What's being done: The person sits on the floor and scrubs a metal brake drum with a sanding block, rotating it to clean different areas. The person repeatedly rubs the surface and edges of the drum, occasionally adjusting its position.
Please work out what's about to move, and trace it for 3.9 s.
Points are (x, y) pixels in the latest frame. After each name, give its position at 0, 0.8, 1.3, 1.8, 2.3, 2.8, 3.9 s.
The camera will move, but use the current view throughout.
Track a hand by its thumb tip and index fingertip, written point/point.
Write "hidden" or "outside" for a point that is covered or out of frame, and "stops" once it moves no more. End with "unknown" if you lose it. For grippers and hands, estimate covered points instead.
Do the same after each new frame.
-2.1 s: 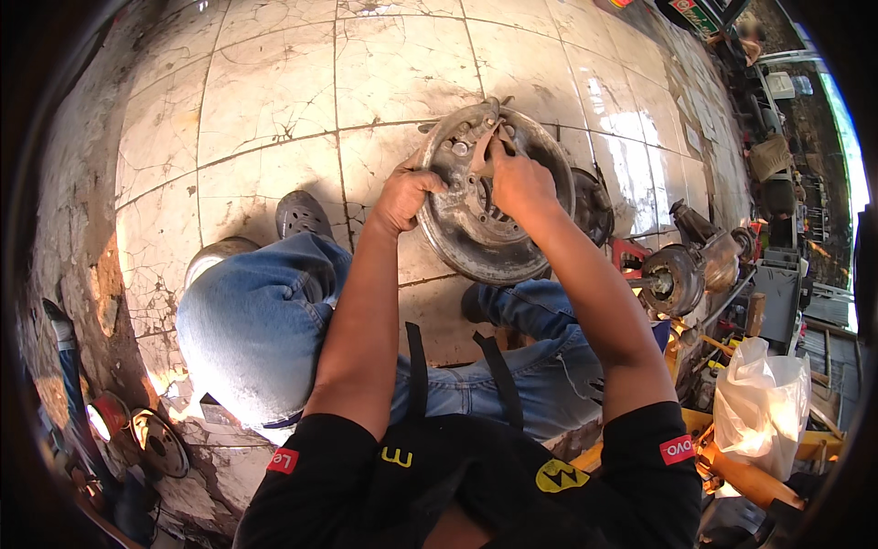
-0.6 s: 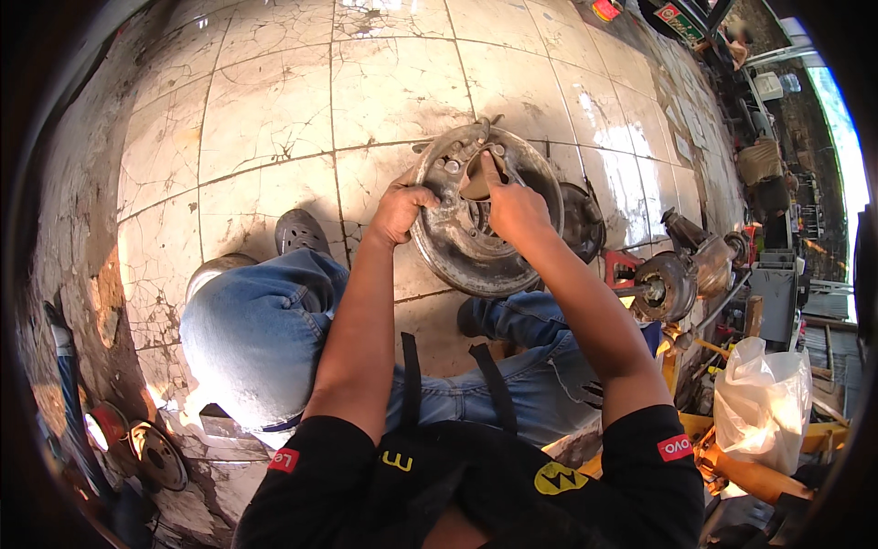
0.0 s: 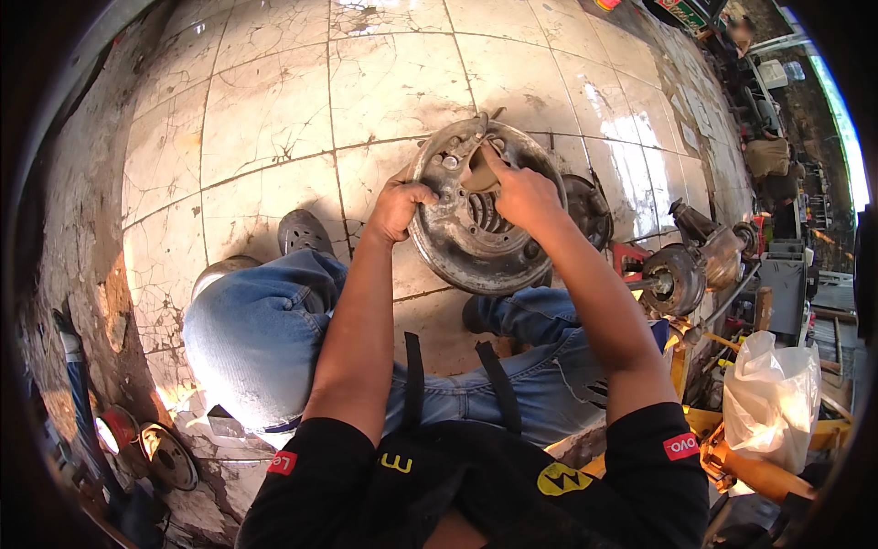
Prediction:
brown sanding pad: (479, 169) (479, 174) (487, 178) (481, 169) (489, 179) (484, 171) (508, 179)
right hand: (512, 197)/(488, 146) (510, 198)/(487, 151) (515, 201)/(497, 151) (507, 196)/(493, 149) (525, 206)/(501, 165) (471, 204)/(487, 168) (514, 186)/(519, 180)

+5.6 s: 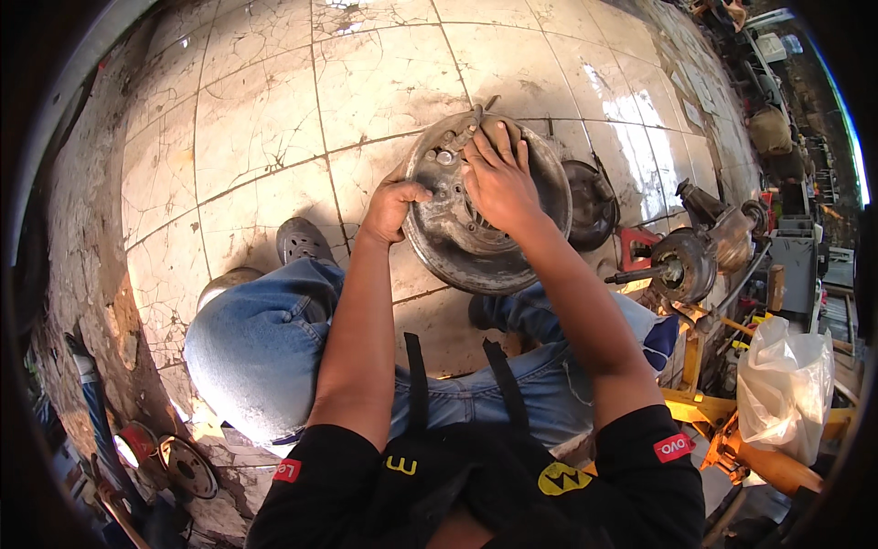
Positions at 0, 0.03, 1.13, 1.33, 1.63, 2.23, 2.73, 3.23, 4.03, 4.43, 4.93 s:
brown sanding pad: (494, 139) (494, 138) (504, 147) (497, 150) (498, 147) (502, 143) (498, 154) (494, 153) (593, 193) (556, 192) (559, 190)
left hand: (425, 187)/(433, 182) (424, 187)/(432, 183) (434, 187)/(440, 167) (433, 188)/(439, 168) (436, 186)/(442, 171) (436, 185)/(442, 180) (437, 188)/(442, 169) (435, 184)/(441, 168) (427, 175)/(432, 172) (418, 181)/(424, 178) (416, 166)/(413, 167)
right hand: (467, 172)/(470, 144) (465, 170)/(469, 142) (454, 182)/(478, 141) (457, 188)/(477, 147) (469, 179)/(478, 147) (470, 177)/(477, 148) (474, 183)/(478, 153) (468, 182)/(473, 152) (611, 170)/(600, 161) (546, 194)/(559, 177) (544, 195)/(561, 179)

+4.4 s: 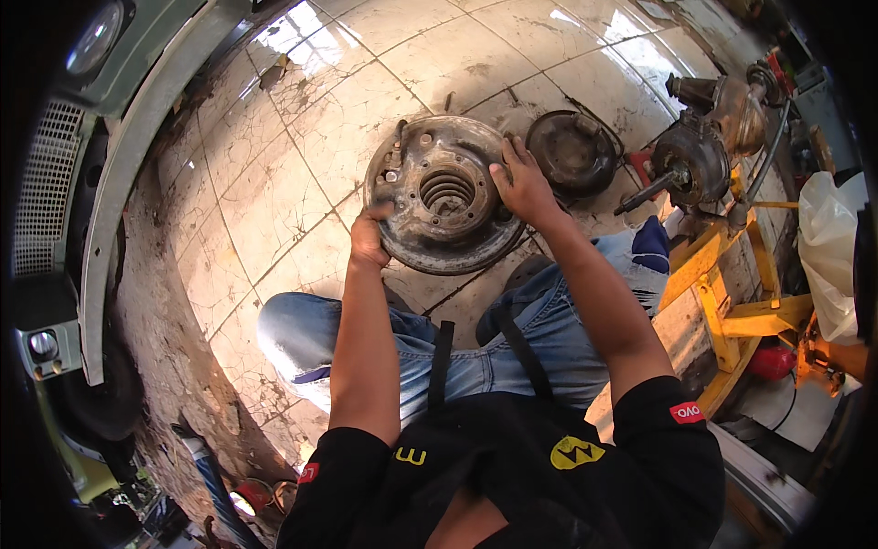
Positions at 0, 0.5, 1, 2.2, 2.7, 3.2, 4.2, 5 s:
brown sanding pad: (509, 154) (513, 150) (485, 160) (459, 153) (471, 154) (460, 144) (441, 158) (477, 153)
left hand: (389, 202)/(398, 198) (380, 192)/(387, 193) (379, 192)/(391, 191) (387, 192)/(395, 187) (386, 188)/(395, 186) (388, 187)/(396, 184) stops
right hand: (497, 161)/(508, 139) (496, 162)/(513, 140) (468, 183)/(478, 150) (445, 185)/(457, 138) (438, 196)/(459, 146) (418, 181)/(434, 139) (434, 185)/(443, 148) (453, 174)/(471, 139)

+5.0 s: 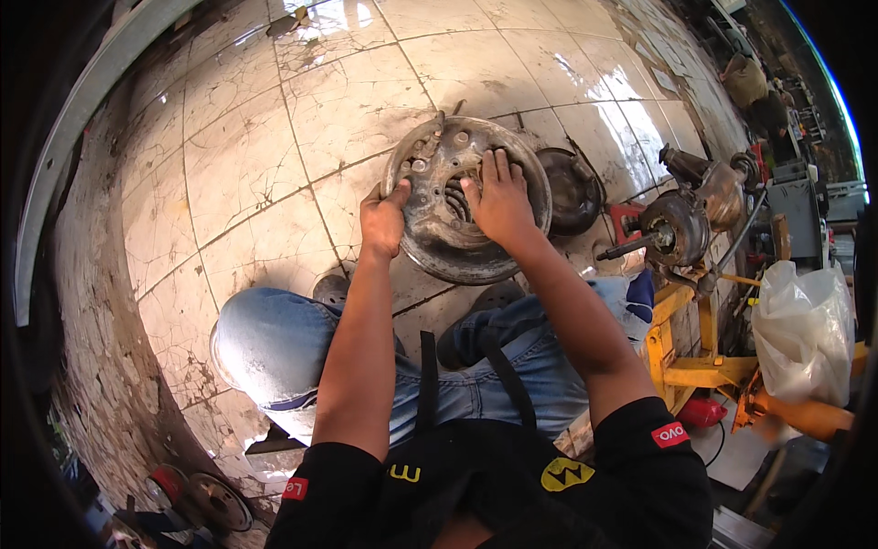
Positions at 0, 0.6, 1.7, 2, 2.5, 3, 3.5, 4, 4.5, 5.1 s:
round metal brake drum plate: (468, 199) (468, 201) (443, 192) (453, 189) (474, 201) (474, 200) (472, 198) (469, 197) (466, 191) (471, 185)
brown sanding pad: (497, 170) (534, 201) (545, 200) (534, 223) (506, 139) (477, 116) (477, 112) (556, 193) (546, 226) (549, 239)
left hand: (405, 181)/(409, 182) (402, 175)/(402, 178) (377, 176)/(382, 177) (395, 186)/(399, 187) (422, 190)/(427, 187) (420, 191)/(425, 187) (415, 193)/(423, 194) (412, 191)/(419, 185) (412, 188)/(413, 182) (417, 185)/(414, 176)
right hand: (468, 184)/(493, 155) (525, 216)/(527, 189) (546, 199)/(537, 192) (541, 193)/(522, 193) (501, 112)/(501, 128) (479, 95)/(487, 133) (472, 93)/(477, 119) (558, 143)/(540, 168) (550, 177)/(525, 193) (554, 197)/(531, 201)

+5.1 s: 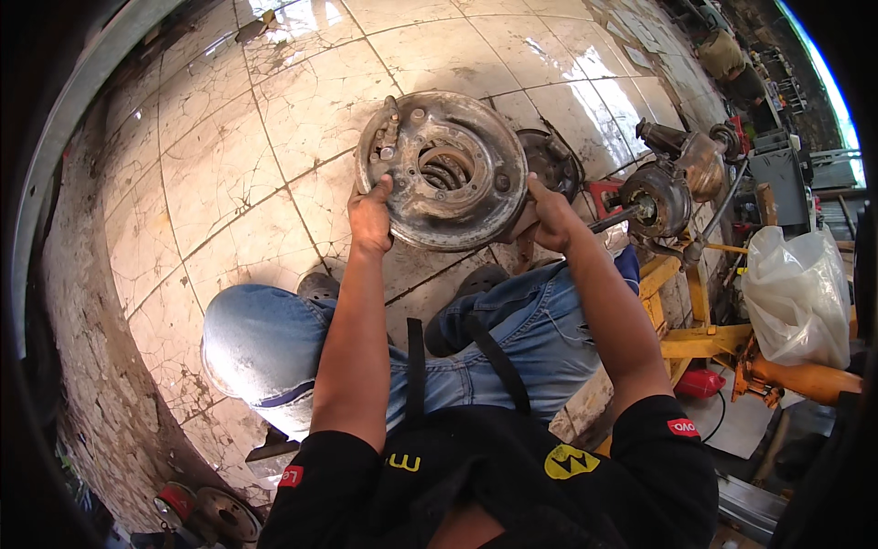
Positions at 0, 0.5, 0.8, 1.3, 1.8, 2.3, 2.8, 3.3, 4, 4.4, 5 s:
brown sanding pad: (525, 218) (557, 179) (481, 146) (466, 149) (457, 140) (470, 138) (471, 138) (469, 137) (465, 134) (436, 139) (460, 134)
left hand: (387, 175)/(385, 167) (386, 168)/(392, 168) (386, 165)/(395, 165) (387, 163)/(394, 166) (385, 165)/(392, 168) (390, 163)/(396, 166) (394, 163)/(398, 165) (394, 162)/(401, 167) (370, 148)/(387, 163) stops
right hand: (527, 175)/(505, 182) (560, 178)/(570, 146) (496, 181)/(489, 139) (449, 183)/(464, 149) (438, 169)/(453, 134) (435, 167)/(445, 134) (440, 165)/(450, 136) (438, 162)/(447, 133) (430, 171)/(433, 140) (420, 175)/(422, 143) (429, 164)/(440, 132)

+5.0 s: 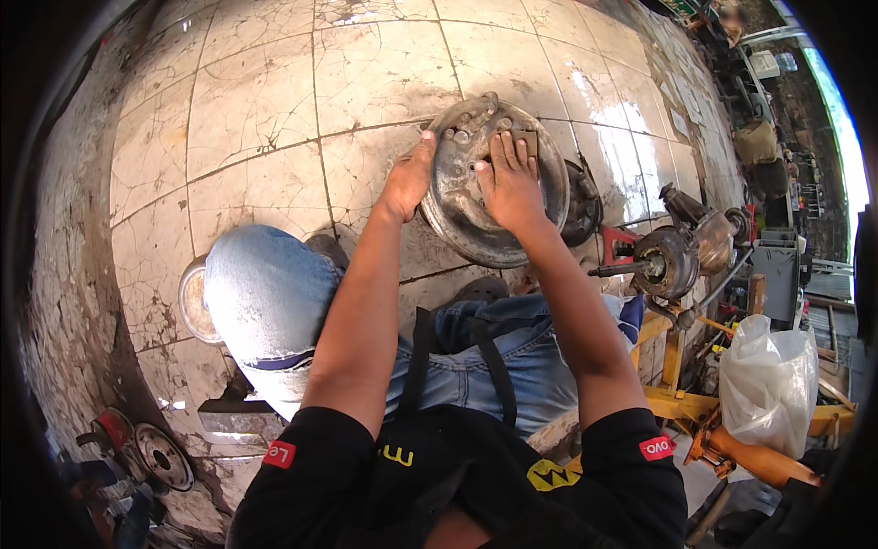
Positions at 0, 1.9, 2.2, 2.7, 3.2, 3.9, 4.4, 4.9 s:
brown sanding pad: (517, 145) (496, 145) (503, 146) (513, 148) (494, 151) (478, 158) (505, 146) (501, 144)

